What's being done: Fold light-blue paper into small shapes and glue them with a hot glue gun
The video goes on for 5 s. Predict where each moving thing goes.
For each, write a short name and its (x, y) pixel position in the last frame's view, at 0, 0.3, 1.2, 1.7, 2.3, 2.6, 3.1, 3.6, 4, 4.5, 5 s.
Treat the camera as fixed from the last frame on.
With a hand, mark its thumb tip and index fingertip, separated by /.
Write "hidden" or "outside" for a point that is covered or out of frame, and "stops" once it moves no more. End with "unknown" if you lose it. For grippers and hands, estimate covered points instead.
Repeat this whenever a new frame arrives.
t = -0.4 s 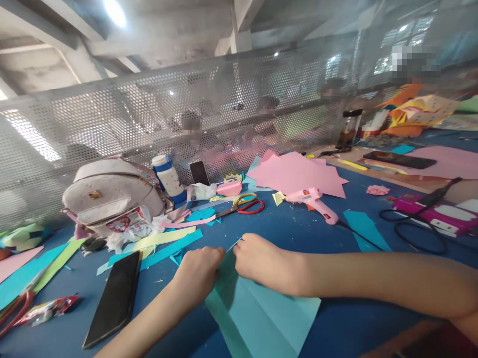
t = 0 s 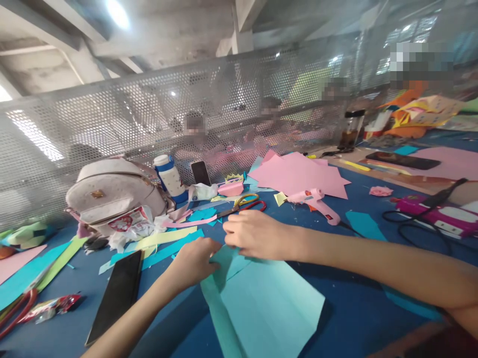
light-blue folded paper: (260, 303) (246, 306) (213, 281) (211, 283) (212, 281) (213, 282) (213, 282) (215, 279) (233, 286) (249, 298) (249, 304)
left hand: (212, 264)/(219, 253) (212, 257)/(220, 255) (238, 278)/(248, 265) (251, 273)/(252, 284) (254, 290)/(261, 263) (258, 296)/(264, 270) (254, 292)/(264, 270) (254, 297)/(264, 271) (230, 264)/(246, 249) (212, 232)/(222, 228) (211, 257)/(217, 267)
right hand: (240, 249)/(239, 246) (246, 248)/(239, 239) (258, 248)/(247, 244) (256, 252)/(248, 246) (247, 248)/(246, 244) (243, 241)/(248, 246) (234, 239)/(241, 239) (224, 232)/(228, 234) (245, 234)/(253, 238) (242, 242)/(247, 242) (241, 247)/(243, 247)

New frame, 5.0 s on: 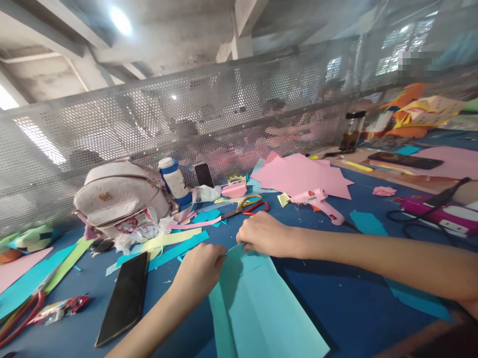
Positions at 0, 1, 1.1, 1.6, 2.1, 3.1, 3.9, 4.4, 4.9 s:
light-blue folded paper: (258, 303) (254, 270) (253, 261) (265, 281) (266, 294) (216, 215) (226, 213) (229, 219) (225, 226)
left hand: (219, 257)/(224, 267) (222, 249)/(229, 234) (222, 249)/(228, 229) (234, 243)/(233, 253) (232, 249)/(217, 260) (215, 235)/(214, 228) (220, 231)/(217, 221) (222, 237)/(217, 225) unknown
right hand: (248, 247)/(250, 247) (242, 223)/(232, 226) (247, 223)/(236, 227) (237, 224)/(239, 232) (245, 240)/(239, 244) (237, 248)/(229, 219) (244, 225)/(236, 221) (242, 231)/(247, 240) (242, 234)/(254, 246)

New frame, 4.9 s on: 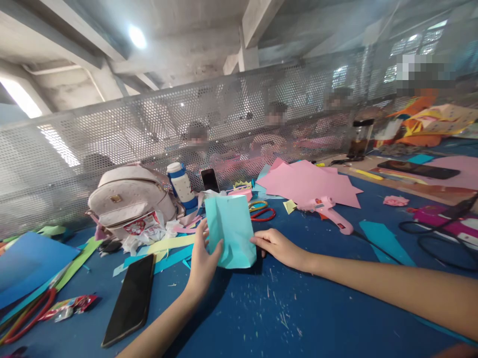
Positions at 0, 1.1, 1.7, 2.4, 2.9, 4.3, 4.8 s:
light-blue folded paper: (231, 232) (222, 237) (228, 235) (231, 240) (233, 239) (230, 230) (231, 227)
right hand: (247, 239)/(259, 253) (246, 252)/(241, 250) (247, 245)/(252, 252) (247, 242)/(253, 247) (247, 242)/(253, 247) (249, 239)/(256, 244) (238, 251)/(229, 251)

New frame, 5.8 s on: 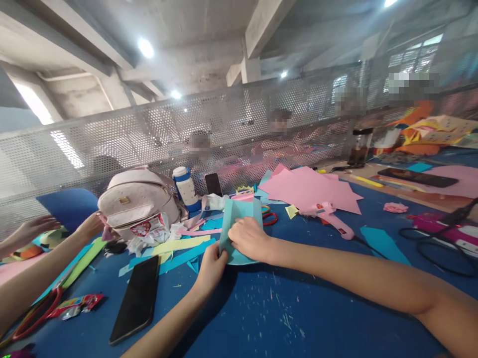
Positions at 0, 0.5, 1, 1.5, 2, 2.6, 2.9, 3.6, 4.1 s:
light-blue folded paper: (240, 227) (244, 224) (240, 227) (234, 253) (243, 265) (250, 257) (250, 260) (251, 257) (251, 254)
pink hot glue gun: (326, 214) (326, 214) (326, 214) (326, 214) (326, 214) (326, 214) (326, 214) (325, 215) (351, 210)
right hand: (234, 239)/(236, 241) (231, 234)/(233, 233) (226, 229)/(225, 232) (226, 221)/(218, 214) (221, 232)/(217, 233) (227, 224)/(225, 223) (239, 216)/(232, 214) (326, 218)/(324, 223) (334, 225)/(348, 234)

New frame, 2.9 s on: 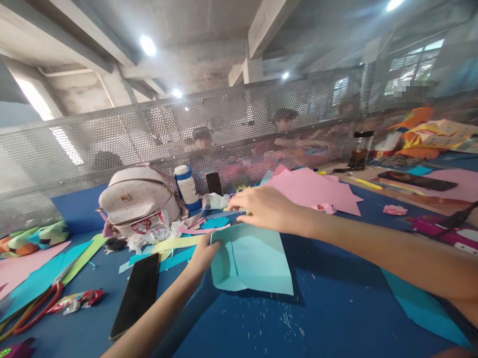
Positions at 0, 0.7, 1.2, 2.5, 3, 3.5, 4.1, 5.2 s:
light-blue folded paper: (251, 259) (252, 256) (252, 252) (255, 257) (258, 257) (258, 259) (253, 251) (274, 280)
pink hot glue gun: (326, 209) (326, 215) (352, 210) (285, 223) (269, 221) (260, 225) (267, 233) (282, 245)
left hand: (223, 241)/(225, 238) (229, 239)/(230, 237) (228, 237)/(228, 236) (230, 237)/(231, 237) (231, 238)/(232, 237) (233, 245)/(237, 235) (225, 241)/(226, 224) (244, 289)/(235, 289)
right hand: (241, 214)/(235, 212) (327, 219)/(325, 224) (336, 225)/(349, 235) (287, 236)/(287, 237) (274, 234)/(274, 236) (265, 238)/(259, 234) (271, 244)/(266, 243) (283, 247)/(286, 253)

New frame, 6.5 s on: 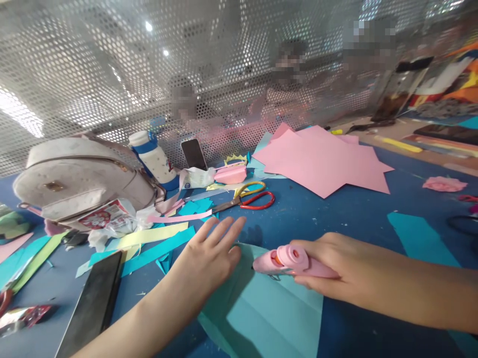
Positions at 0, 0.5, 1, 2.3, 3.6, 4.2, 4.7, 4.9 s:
light-blue folded paper: (265, 308) (261, 309) (257, 308) (256, 307) (251, 340) outside outside outside
pink hot glue gun: (290, 262) (289, 268) (287, 269) (306, 252) hidden (337, 209) stops
left hand: (235, 252)/(231, 254) (212, 256)/(224, 240) (221, 245)/(223, 246) (208, 262)/(214, 246) (214, 267)/(221, 257) (204, 275)/(212, 275) (212, 293)/(219, 306) (210, 295)/(213, 303)
right hand: (299, 277)/(292, 273) (299, 284)/(293, 282) (298, 286)/(290, 283) (312, 274)/(299, 273) (309, 263)/(305, 238) (240, 265)/(235, 261) (249, 281)/(243, 287) (250, 282)/(248, 289)

